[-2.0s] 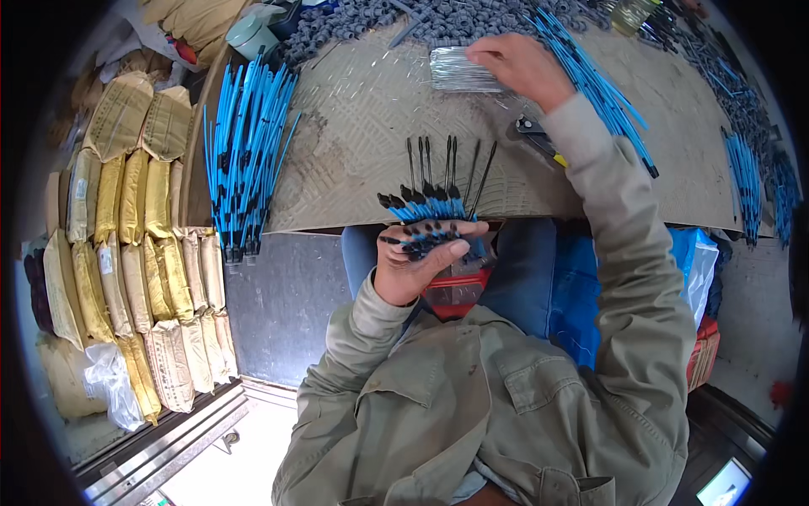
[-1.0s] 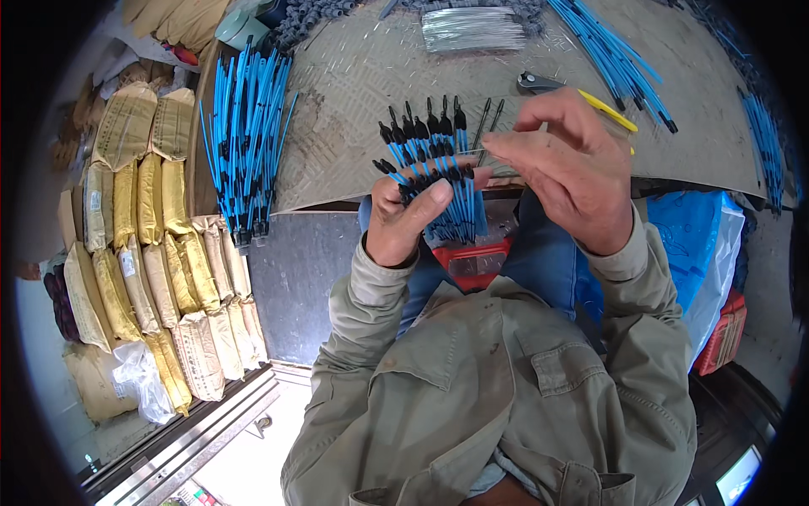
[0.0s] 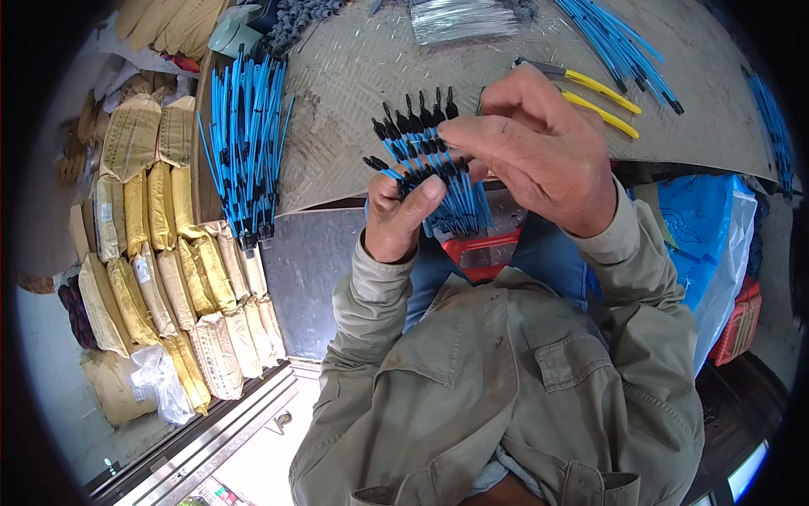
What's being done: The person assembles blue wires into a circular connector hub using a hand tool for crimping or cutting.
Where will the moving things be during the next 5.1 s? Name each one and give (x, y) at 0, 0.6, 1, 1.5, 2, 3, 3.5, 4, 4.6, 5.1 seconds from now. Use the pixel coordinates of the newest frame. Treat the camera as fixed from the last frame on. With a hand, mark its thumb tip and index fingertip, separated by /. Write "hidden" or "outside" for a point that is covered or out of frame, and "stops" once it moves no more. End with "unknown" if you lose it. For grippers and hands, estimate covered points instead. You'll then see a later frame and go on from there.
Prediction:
thin silver wire: (436, 138) hidden hidden hidden hidden hidden hidden (441, 163) (423, 151) (410, 154)
left hand: (438, 183)/(455, 146) (439, 179)/(455, 153) (424, 176)/(451, 157) (418, 180)/(439, 184) (423, 179)/(429, 203) (403, 166)/(449, 150) (444, 187)/(453, 173) (475, 196)/(477, 176) (472, 188)/(479, 168) (472, 191)/(478, 170)
right hand: (487, 139)/(455, 125) (481, 150)/(463, 134) (477, 146)/(461, 130) (483, 149)/(460, 132) (475, 183)/(452, 147) (475, 147)/(456, 131) (465, 155)/(430, 130) (466, 11)/(466, 7) outside (501, 48)/(494, 47)

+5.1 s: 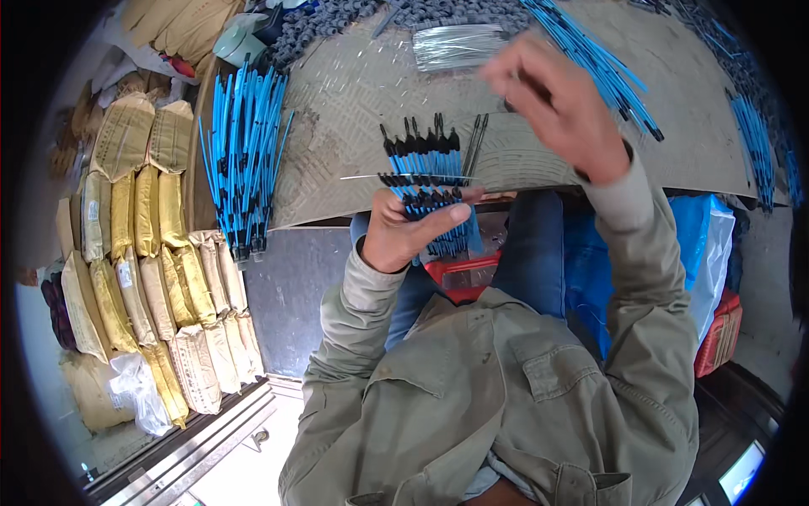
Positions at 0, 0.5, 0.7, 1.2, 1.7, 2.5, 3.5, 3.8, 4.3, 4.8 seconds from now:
bundle of blue ribs with black joints: (429, 185) (424, 182) (425, 183) (424, 180) (424, 185) (421, 191) (422, 191) (421, 190) (423, 197) (417, 203)
thin silver wire: (407, 177) (403, 176) (402, 179) (401, 171) (399, 177) (401, 193) (404, 193) (402, 192) (403, 197) (399, 203)
thin silver wire: hidden (471, 128) (466, 126) (470, 134) (453, 137) (436, 146) (419, 152) (422, 148) (412, 156) hidden
left hand: (464, 213)/(470, 194) (465, 210)/(469, 194) (462, 213)/(467, 194) (458, 206)/(465, 191) (457, 211)/(462, 193) (457, 217)/(462, 195) (463, 229)/(462, 189) (460, 225)/(459, 188) (458, 228)/(460, 189) (453, 238)/(456, 194)
right hand: (499, 82)/(493, 81) (505, 142)/(480, 125) (501, 136)/(480, 121) (477, 138)/(455, 126) (468, 145)/(457, 136) (453, 151)/(445, 136) (434, 158)/(429, 146) (435, 155)/(421, 142) (426, 166)/(421, 153) (410, 178)/(404, 158)

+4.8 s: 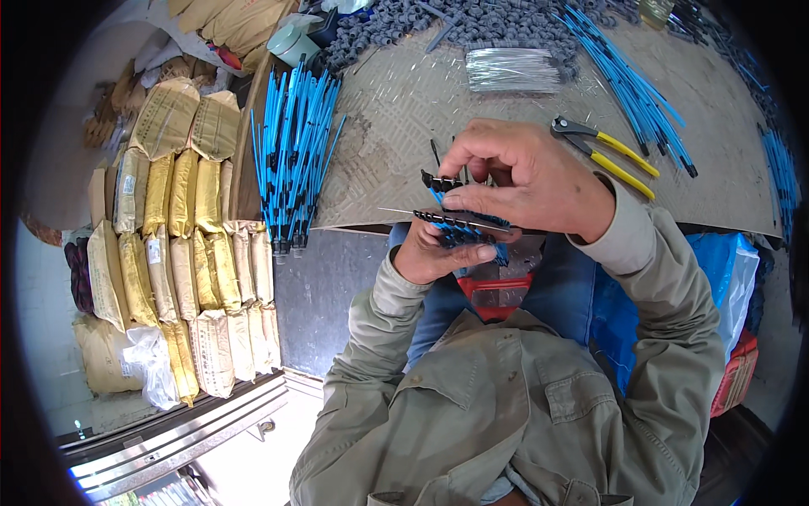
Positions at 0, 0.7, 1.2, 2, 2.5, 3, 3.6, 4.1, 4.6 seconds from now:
bundle of blue ribs with black joints: (463, 220) (459, 221) (465, 223) (485, 213) (470, 239) (482, 226) stops
thin silver wire: (445, 218) (445, 220) (460, 226) (479, 245) (470, 287) (497, 263) (494, 238) (492, 222) (496, 228)
thin silver wire: hidden hidden (428, 178) (500, 201) (465, 248) (506, 225) (507, 204) stops
left hand: (493, 257)/(500, 214) (492, 259)/(497, 228) (500, 260)/(509, 230) (502, 268)/(520, 241) (451, 265)/(495, 239) (509, 278)/(519, 248) (487, 302)/(497, 242) (422, 286)/(417, 246) (449, 250)/(446, 249)
right hand: (461, 196)/(456, 176) (451, 189)/(450, 171) (435, 187)/(443, 171) (493, 218)/(454, 180) (483, 227)/(453, 190) (476, 206)/(454, 183) (479, 199)/(454, 180) stops

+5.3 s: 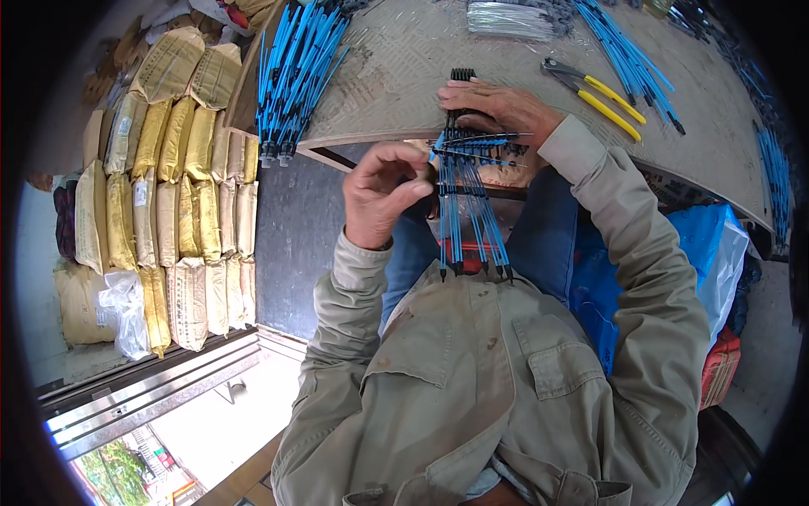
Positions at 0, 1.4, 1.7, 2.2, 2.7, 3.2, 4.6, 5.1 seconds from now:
bundle of blue ribs with black joints: (470, 154) (476, 168) (478, 167) (474, 169) (470, 171) (474, 173) (480, 174) hidden
thin silver wire: (475, 157) (463, 205) (469, 203) (468, 202) (459, 209) (465, 212) (483, 210) hidden
thin silver wire: (478, 137) (483, 182) (487, 181) (484, 183) (469, 191) (480, 194) (498, 191) hidden
thin silver wire: hidden hidden hidden (505, 82) (504, 81) (502, 81) (492, 77) (487, 76)
left hand: (423, 178)/(416, 155) (450, 169)/(492, 118) (446, 176)/(493, 115) stops
right hand: (466, 121)/(447, 105) (510, 16)/(513, 16) (516, 14)/(516, 15) (528, 92)/(515, 87) (534, 89)/(519, 84) (533, 85)/(518, 80) (513, 80)/(505, 77) (504, 77)/(503, 75)

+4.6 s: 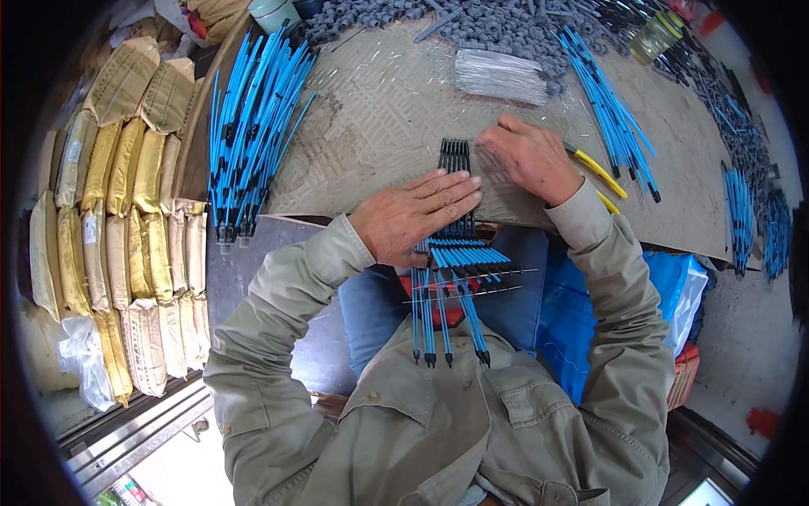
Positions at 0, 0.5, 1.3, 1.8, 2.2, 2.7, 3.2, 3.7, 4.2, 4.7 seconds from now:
thin silver wire: (463, 295) hidden hidden (476, 279) (474, 287) (471, 282) hidden hidden hidden hidden
right hand: (500, 147)/(492, 142) (491, 142)/(490, 140) (495, 142)/(485, 129) (489, 144)/(491, 137) (489, 144)/(490, 139) (514, 152)/(513, 138) (490, 313)/(495, 296) (476, 305)/(484, 285) (483, 295)/(474, 274) (507, 257)/(502, 235)

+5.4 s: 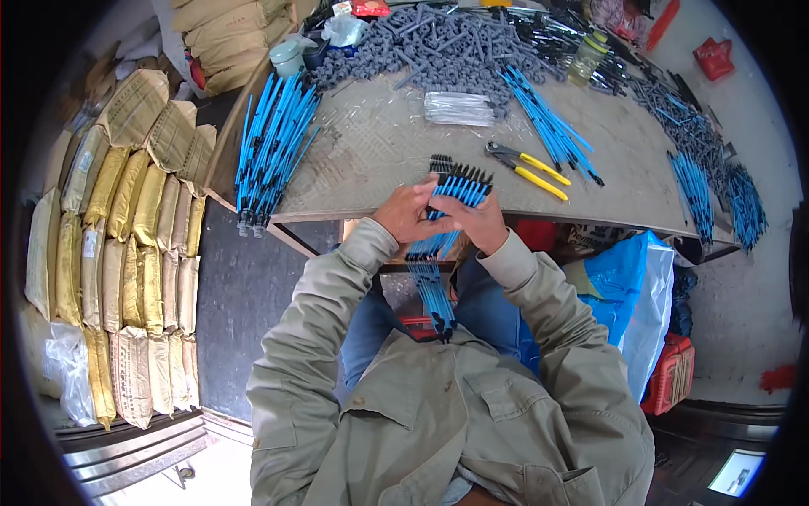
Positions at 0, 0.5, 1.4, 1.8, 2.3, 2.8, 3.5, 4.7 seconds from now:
bundle of blue ribs with black joints: (449, 209) (501, 248) (502, 259) (502, 256) (506, 252) (496, 268) (492, 271) (488, 266)
thin silver wire: hidden hidden (499, 229) hidden hidden hidden (489, 243) (483, 241)
thin silver wire: hidden hidden (505, 218) hidden hidden hidden (497, 229) (490, 228)
left hand: (452, 229)/(448, 204) (505, 290)/(508, 277) (472, 229)/(473, 225) (439, 196)/(439, 189) (410, 81)/(412, 78) (398, 86)/(390, 76) (427, 220)/(442, 219) (440, 220)/(449, 214)
right hand: (440, 205)/(427, 185) (499, 228)/(485, 221) (490, 251)/(479, 244) (492, 249)/(479, 250) (496, 245)/(486, 250) (488, 257)/(477, 259) (480, 268)/(467, 260) (474, 266)/(461, 255)

